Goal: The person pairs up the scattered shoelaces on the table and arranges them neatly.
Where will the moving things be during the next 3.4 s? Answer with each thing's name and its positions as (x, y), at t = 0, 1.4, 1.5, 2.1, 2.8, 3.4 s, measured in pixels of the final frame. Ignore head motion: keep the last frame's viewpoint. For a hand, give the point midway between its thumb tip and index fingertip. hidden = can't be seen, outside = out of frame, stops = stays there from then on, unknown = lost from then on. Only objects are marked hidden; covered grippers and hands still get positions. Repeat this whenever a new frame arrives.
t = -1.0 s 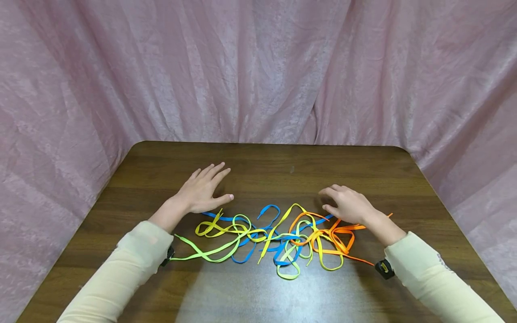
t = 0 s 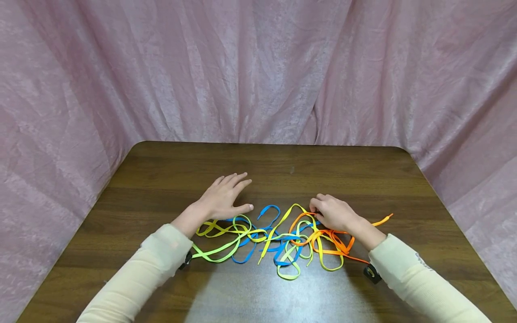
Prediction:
orange shoelace: (313, 236) (311, 237) (311, 237) (311, 237) (297, 231) (273, 214)
left hand: (250, 193) (289, 218) (291, 219) (294, 226) (282, 222) (268, 217)
right hand: (311, 214) (313, 197) (314, 196) (314, 194) (323, 193) (339, 188)

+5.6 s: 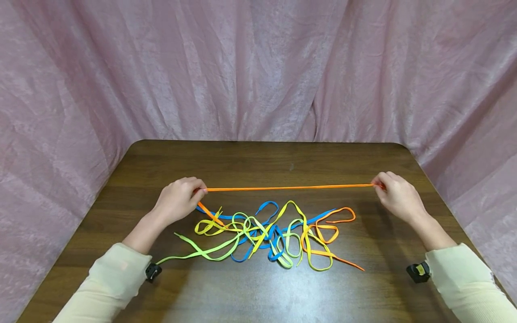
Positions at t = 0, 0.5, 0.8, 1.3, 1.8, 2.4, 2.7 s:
orange shoelace: (276, 188) (278, 187) (279, 185) (277, 185) (274, 182) (273, 177) (272, 174)
left hand: (205, 193) (187, 189) (180, 187) (171, 185) (167, 179) (169, 177) (169, 172)
right hand: (371, 186) (374, 187) (377, 186) (379, 185) (377, 183) (371, 178) (368, 174)

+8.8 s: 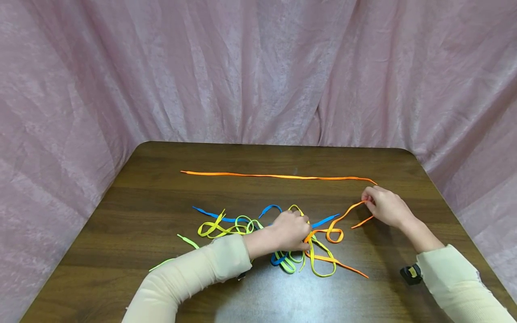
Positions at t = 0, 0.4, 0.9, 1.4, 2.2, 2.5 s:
orange shoelace: (329, 234) (334, 236) (331, 252) (306, 236) (289, 209) (289, 205)
left hand: (301, 242) (300, 239) (294, 229) (272, 224) (235, 210) (222, 204)
right hand: (362, 202) (362, 202) (367, 203) (374, 205) stops

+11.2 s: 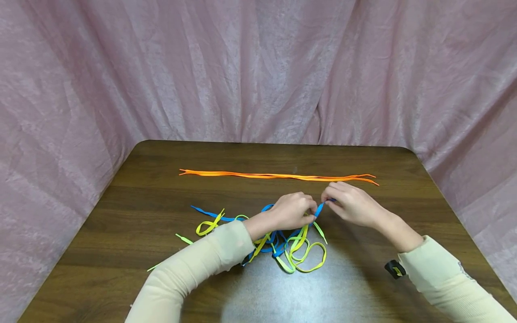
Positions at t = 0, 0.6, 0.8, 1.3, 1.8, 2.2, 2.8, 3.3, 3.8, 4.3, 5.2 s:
blue shoelace: (277, 240) (275, 241) (274, 240) (285, 222) (273, 214) (277, 210) (284, 204) (289, 199) (287, 197) (282, 193) (277, 186)
left hand: (311, 217) (303, 221) (297, 224) (282, 223) (259, 219) (244, 217) (222, 211) (201, 201) (183, 195) (176, 189) (177, 180)
right hand: (323, 203) (329, 203) (332, 203) (342, 200) (357, 196) (369, 194) (384, 196) (391, 198) (392, 198) (385, 196) (373, 189)

